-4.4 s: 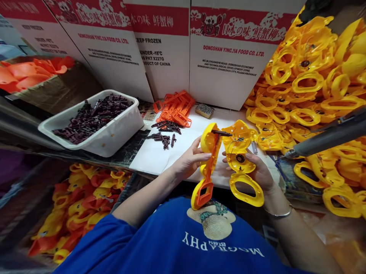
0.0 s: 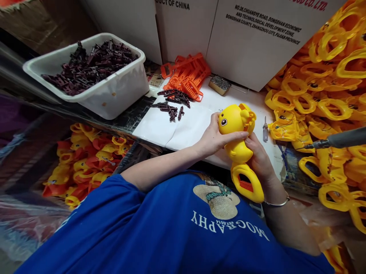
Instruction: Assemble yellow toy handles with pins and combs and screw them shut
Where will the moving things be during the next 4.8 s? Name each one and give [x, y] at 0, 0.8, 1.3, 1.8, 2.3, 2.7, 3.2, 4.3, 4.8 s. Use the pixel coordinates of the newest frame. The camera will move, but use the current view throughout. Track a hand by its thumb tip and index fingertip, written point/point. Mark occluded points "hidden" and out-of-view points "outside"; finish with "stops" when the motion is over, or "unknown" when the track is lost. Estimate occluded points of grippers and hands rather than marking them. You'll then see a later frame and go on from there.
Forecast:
yellow duck toy shell with orange trigger: [237, 145] [230, 143] [231, 142] [230, 142] [225, 141] [211, 140] [211, 148] [216, 144] [218, 145]
yellow duck toy mating half shell: [247, 139] [244, 145] [243, 142] [242, 141] [238, 142] [227, 145] [227, 151] [232, 145] [234, 146]
left hand: [249, 133]/[227, 117] [243, 134]/[222, 116] [244, 133]/[222, 114] [243, 134]/[223, 115] [239, 144]/[221, 114] [216, 166]/[211, 114] [216, 171]/[212, 121] [214, 171]/[215, 117] [217, 168]/[220, 116]
right hand: [243, 137]/[236, 126] [242, 137]/[235, 124] [241, 136]/[235, 121] [239, 138]/[235, 121] [232, 146]/[242, 119] [220, 160]/[259, 131] [221, 166]/[256, 142] [222, 161]/[254, 136] [225, 161]/[257, 134]

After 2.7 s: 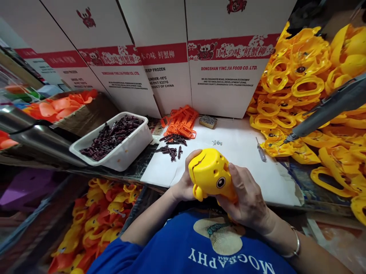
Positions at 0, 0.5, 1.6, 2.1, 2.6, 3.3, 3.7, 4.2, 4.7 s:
yellow duck toy shell with orange trigger: [203, 175] [207, 182] [210, 177] [211, 178] [211, 177] [210, 176] [213, 171] [211, 170] [207, 178]
yellow duck toy mating half shell: [217, 177] [221, 182] [223, 176] [224, 176] [225, 175] [223, 174] [221, 168] [221, 168] [219, 175]
left hand: [215, 199]/[200, 152] [218, 204]/[202, 158] [216, 205]/[203, 155] [218, 202]/[203, 156] [206, 234]/[209, 149] [209, 195]/[208, 154] [197, 159]/[206, 145] [204, 163]/[206, 145] [217, 195]/[205, 157]
right hand: [218, 192]/[232, 163] [222, 198]/[235, 171] [222, 192]/[234, 165] [223, 193]/[236, 163] [223, 190]/[240, 170] [227, 191]/[238, 165] [219, 184]/[231, 152] [220, 183]/[230, 152] [221, 193]/[235, 167]

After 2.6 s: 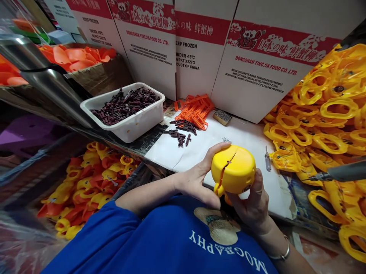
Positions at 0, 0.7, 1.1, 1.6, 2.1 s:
yellow duck toy mating half shell: [240, 173] [239, 172] [236, 166] [236, 165] [235, 172]
left hand: [215, 222]/[229, 144] [225, 188]/[228, 149] [219, 150]/[224, 139] [225, 156]/[223, 139] [233, 190]/[225, 151]
right hand: [228, 187]/[260, 172] [232, 188]/[258, 167] [226, 180]/[249, 153] [227, 180]/[250, 152] [226, 189]/[255, 168]

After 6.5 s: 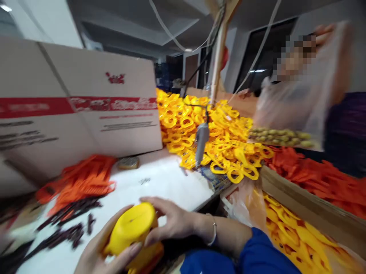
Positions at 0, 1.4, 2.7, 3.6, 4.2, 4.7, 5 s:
yellow duck toy shell with orange trigger: [132, 237] [152, 222] [139, 209] [146, 214] [155, 217] [156, 219] [158, 221]
yellow duck toy mating half shell: [142, 236] [153, 205] [149, 201] hidden hidden hidden hidden
left hand: [139, 237]/[134, 207] [142, 233]/[133, 221] [150, 207]/[145, 191] [157, 219]/[146, 196] [160, 240]/[150, 200] [165, 247]/[158, 227] [156, 257]/[159, 224]
right hand: [141, 262]/[137, 199] [168, 208]/[160, 187] [148, 197]/[144, 184] [160, 208]/[152, 187] [154, 206]/[151, 194] [153, 211]/[151, 197] [160, 209]/[156, 196]

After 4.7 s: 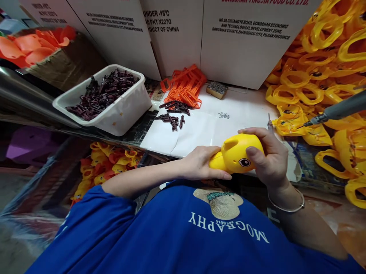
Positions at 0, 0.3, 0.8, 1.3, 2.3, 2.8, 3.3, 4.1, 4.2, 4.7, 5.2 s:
yellow duck toy shell with orange trigger: [236, 156] [237, 159] [234, 158] [218, 145] [199, 136] [215, 161] [211, 164] [215, 132] [224, 124] [236, 116] [222, 106]
yellow duck toy mating half shell: hidden hidden hidden hidden [208, 133] [219, 146] [214, 152] hidden hidden hidden [231, 103]
left hand: [234, 181]/[227, 160] [225, 181]/[229, 159] [230, 184]/[224, 166] [230, 157]/[221, 131] [203, 146]/[203, 130] [204, 186]/[206, 138] [210, 192]/[208, 144] [213, 99]/[214, 105] [211, 99]/[220, 110] [222, 145]/[223, 143] [219, 131]/[217, 134]
right hand: [243, 149]/[241, 134] [251, 153]/[247, 136] [247, 152]/[242, 137] [229, 126]/[224, 113] [205, 154]/[210, 142] [219, 175]/[221, 132] [217, 181]/[214, 144] [217, 138]/[214, 130] [227, 131]/[221, 123] [233, 136]/[230, 121] [225, 136]/[220, 138]

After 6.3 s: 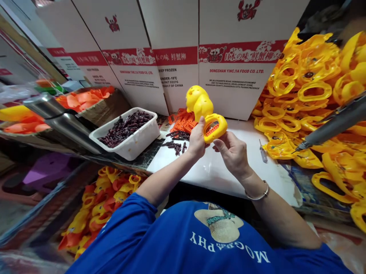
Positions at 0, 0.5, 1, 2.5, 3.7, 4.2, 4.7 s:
yellow duck toy shell with orange trigger: [203, 113] [188, 119] [189, 134] [215, 162] [213, 154] [214, 154] [222, 154]
yellow duck toy mating half shell: [200, 108] [184, 120] [185, 136] [217, 171] [213, 146] [214, 148] [221, 146]
left hand: [202, 114]/[209, 126] [195, 140]/[200, 142] [206, 162]/[204, 154] [217, 192]/[212, 146] [191, 144]/[193, 141] [196, 136]/[201, 146] [198, 155]/[198, 142]
right hand: [214, 140]/[215, 136] [213, 149]/[212, 143] [212, 159]/[209, 150] [239, 182]/[237, 158] [245, 162]/[248, 142] [237, 168]/[238, 161] unknown

